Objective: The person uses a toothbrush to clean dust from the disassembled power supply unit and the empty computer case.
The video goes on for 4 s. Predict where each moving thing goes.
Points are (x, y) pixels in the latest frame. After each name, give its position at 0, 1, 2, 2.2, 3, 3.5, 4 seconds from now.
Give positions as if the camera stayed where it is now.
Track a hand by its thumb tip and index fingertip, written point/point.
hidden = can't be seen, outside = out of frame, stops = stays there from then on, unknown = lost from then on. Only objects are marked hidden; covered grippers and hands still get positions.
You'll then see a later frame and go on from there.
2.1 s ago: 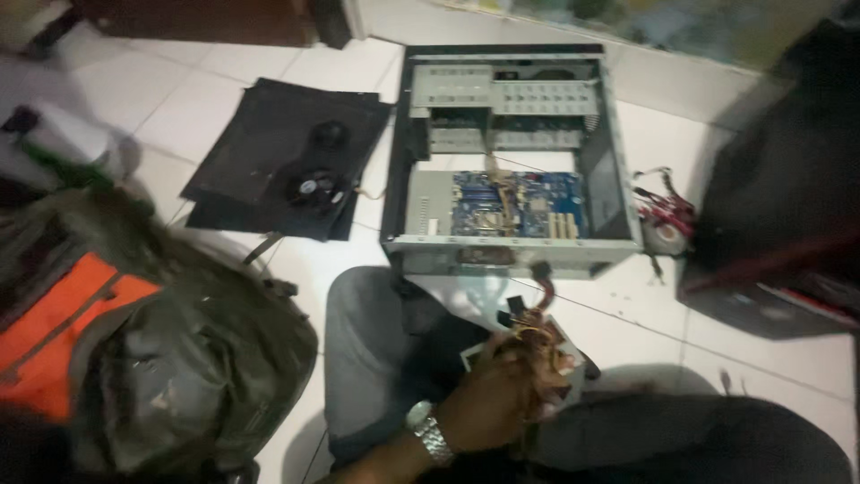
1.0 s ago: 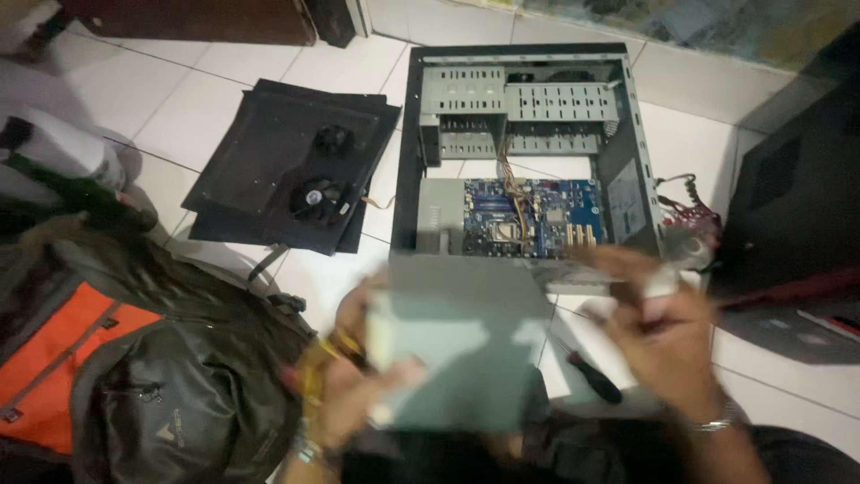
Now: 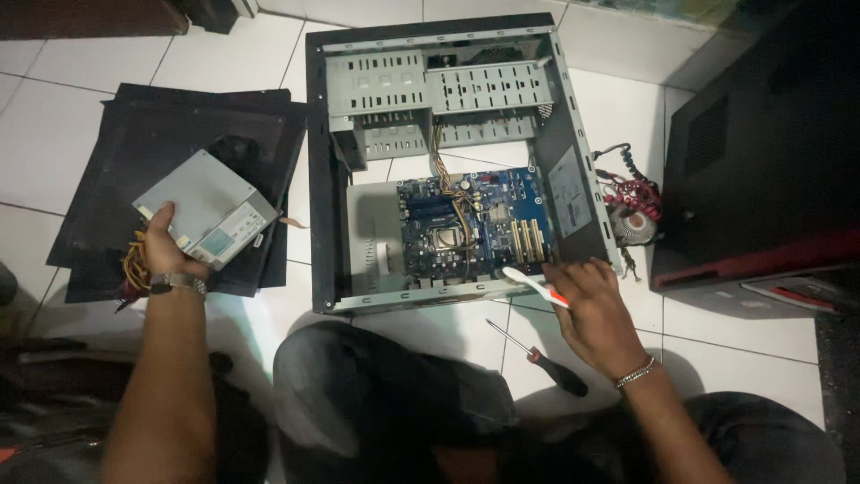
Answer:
red and white toothbrush: (537, 286) (666, 227) (508, 340) stops
screwdriver with black and red handle: (540, 359) (540, 359) (527, 327) (537, 327) (565, 139) (498, 124) (493, 139)
left hand: (168, 203)/(177, 200) (168, 221)/(182, 213) (388, 258)/(395, 257) (493, 249)/(489, 247) (463, 182)/(469, 183) (466, 180)/(483, 171) (482, 170)/(480, 171)
right hand: (565, 308)/(543, 268) (658, 258)/(659, 264) (526, 344)/(539, 348) (553, 335)/(558, 338) (554, 142)/(578, 111) (489, 115)/(505, 91) (483, 125)/(496, 97)

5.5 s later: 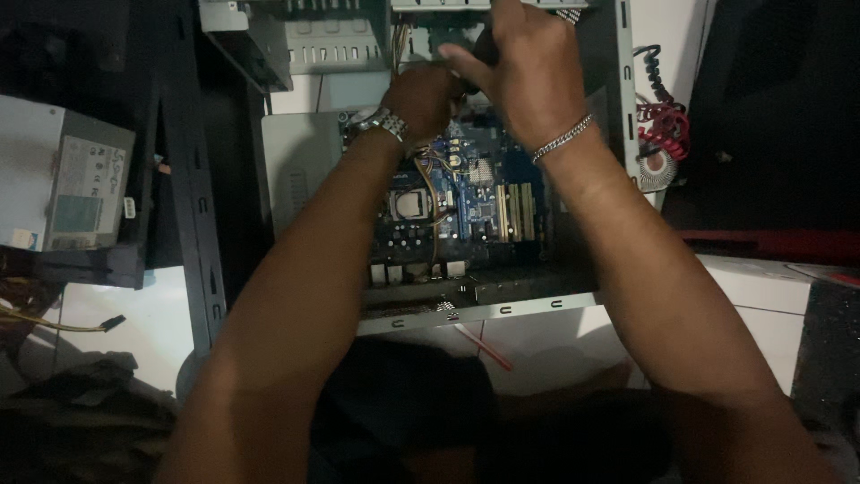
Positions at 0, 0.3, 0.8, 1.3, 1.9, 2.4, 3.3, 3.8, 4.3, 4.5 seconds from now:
screwdriver with black and red handle: (477, 65) (466, 53) (469, 58) (470, 60) (465, 41) (480, 23) (482, 37) stops
left hand: (451, 105)/(470, 100) (462, 75)/(466, 58) (481, 76)/(482, 77) (481, 78)/(491, 70) (471, 71)/(480, 77) (486, 65)/(488, 52) (481, 78)/(481, 71) (476, 74)/(483, 62) (479, 80)/(488, 61) (473, 85)/(481, 62)
right hand: (447, 52)/(491, 26) (467, 31)/(483, 16) (449, 19)/(487, 15) (446, 42)/(472, 40) (461, 53)/outside (461, 54)/outside (468, 45)/(476, 3) (469, 40)/outside (474, 38)/outside (465, 42)/outside

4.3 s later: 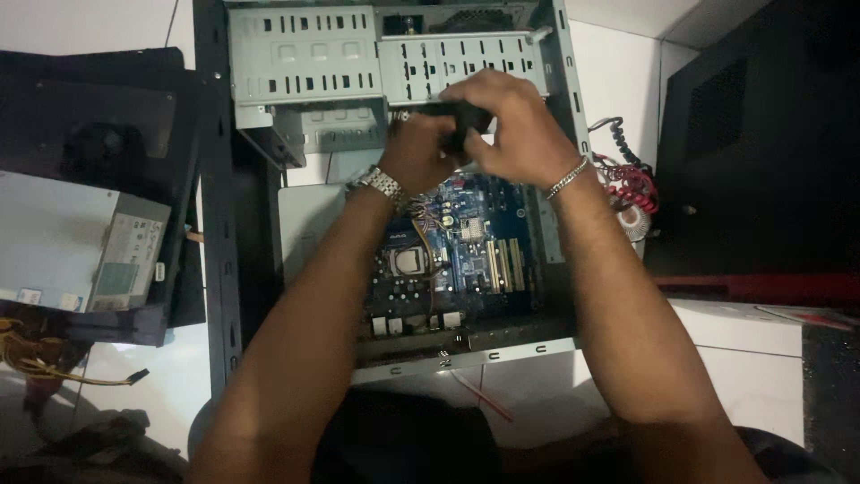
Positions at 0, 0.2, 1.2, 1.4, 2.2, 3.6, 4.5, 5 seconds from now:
screwdriver with black and red handle: (462, 128) (465, 127) (463, 127) (464, 128) (592, 123) hidden (559, 175) (533, 158)
left hand: (467, 156)/(473, 141) (462, 161)/(467, 142) (469, 163)/(470, 145) (458, 167)/(464, 160) (473, 131)/(483, 126) (452, 209)/(451, 198) (452, 211)/(476, 185) (454, 217)/(453, 210)
right hand: (458, 128)/(444, 91) (451, 131)/(455, 89) (452, 142)/(443, 82) (457, 141)/(440, 83) (574, 20)/(567, 25) (598, 279)/(596, 284) (556, 156)/(567, 150) (543, 152)/(538, 153)

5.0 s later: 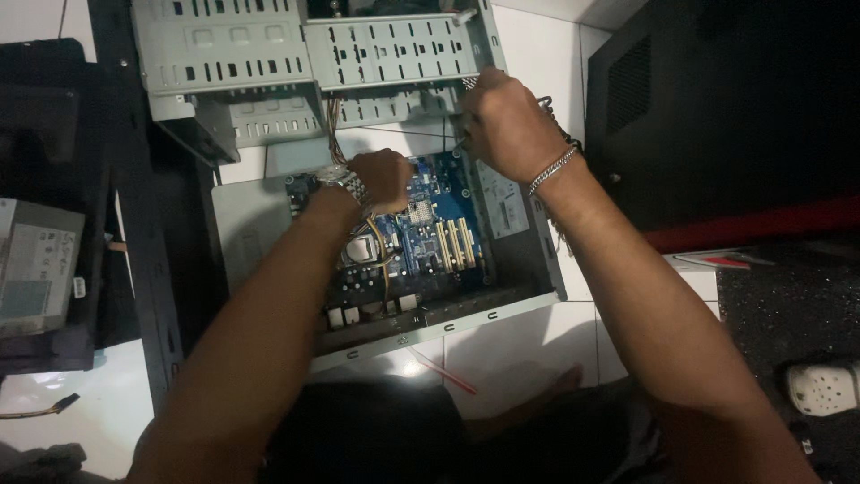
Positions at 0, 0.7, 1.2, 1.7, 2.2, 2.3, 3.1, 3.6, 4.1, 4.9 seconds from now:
screwdriver with black and red handle: (464, 134) (460, 134) (465, 127) (467, 123) (452, 126) (450, 116) (447, 125) (457, 123) stops
left hand: (397, 202)/(396, 195) (394, 204)/(396, 194) (394, 204)/(387, 201) (395, 192)/(391, 186) (400, 201)/(393, 197) (405, 201)/(396, 194) (399, 156)/(387, 167) (409, 203)/(387, 181) (411, 206)/(392, 179) (406, 193)/(391, 178)
right hand: (472, 128)/(468, 128) (473, 124)/(471, 131) (462, 115)/(483, 115) (472, 106)/(486, 109) (451, 125)/(453, 116) (447, 128)/(475, 119) (448, 119)/(460, 120) (464, 112)/(475, 113) stops

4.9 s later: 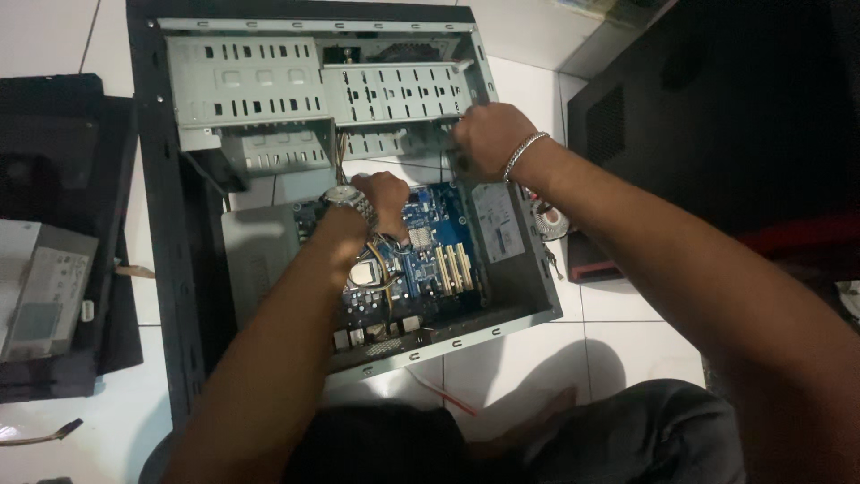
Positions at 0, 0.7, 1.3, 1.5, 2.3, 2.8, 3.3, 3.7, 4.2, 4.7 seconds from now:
screwdriver with black and red handle: (461, 159) (480, 155) (630, 268) (622, 270) (627, 280) (659, 278) (677, 288) (676, 283) (665, 275) (492, 190)
left hand: (407, 218)/(392, 203) (412, 224)/(399, 204) (443, 176)/(433, 169) (433, 163)/(431, 164) (435, 189)/(423, 184) (493, 194)/(487, 199) (506, 324)/(511, 321) (531, 345)/(532, 338) (518, 341)/(501, 309) (478, 220)/(476, 212)
right hand: (465, 138)/(477, 143) (496, 153)/(505, 148) (665, 273)/(672, 274) (651, 276)/(660, 274) (651, 279)/(660, 275) (702, 280)/(704, 282) (714, 284)/(711, 285) (701, 276)/(708, 278) (686, 282)/(751, 258) (501, 201)/(507, 160)

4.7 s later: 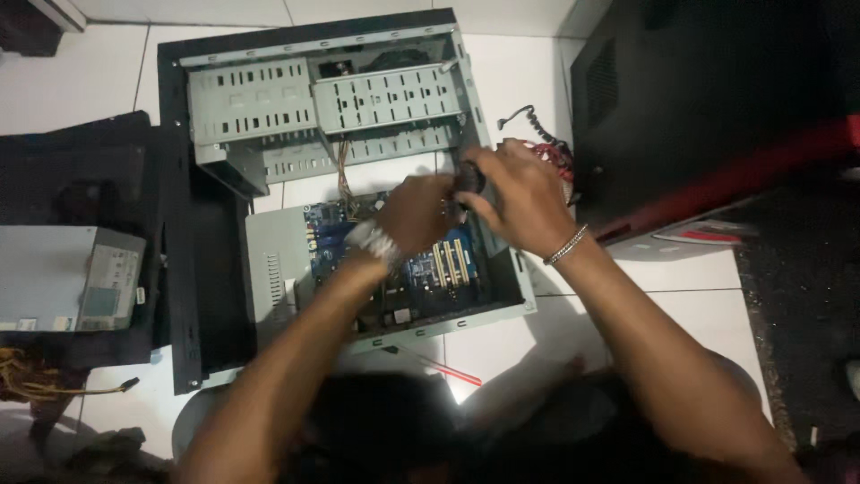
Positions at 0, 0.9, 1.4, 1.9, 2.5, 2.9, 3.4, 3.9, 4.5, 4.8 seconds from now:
left hand: (459, 214)/(459, 207) (468, 194)/(459, 200) (472, 190)/(461, 198) (468, 194)/(463, 200) (481, 190)/(463, 193) (475, 196)/(452, 203) (481, 207)/(473, 208) (477, 205)/(473, 200) (480, 193)/(476, 198) (482, 202)/(468, 205)
right hand: (466, 194)/(465, 153) (468, 186)/(473, 155) (466, 187)/(472, 157) (463, 186)/(475, 155) (468, 188)/(461, 173) (472, 185)/(493, 183) (479, 184)/(512, 199) (471, 201)/(500, 195) (484, 186)/(506, 187) (471, 193)/(498, 192)

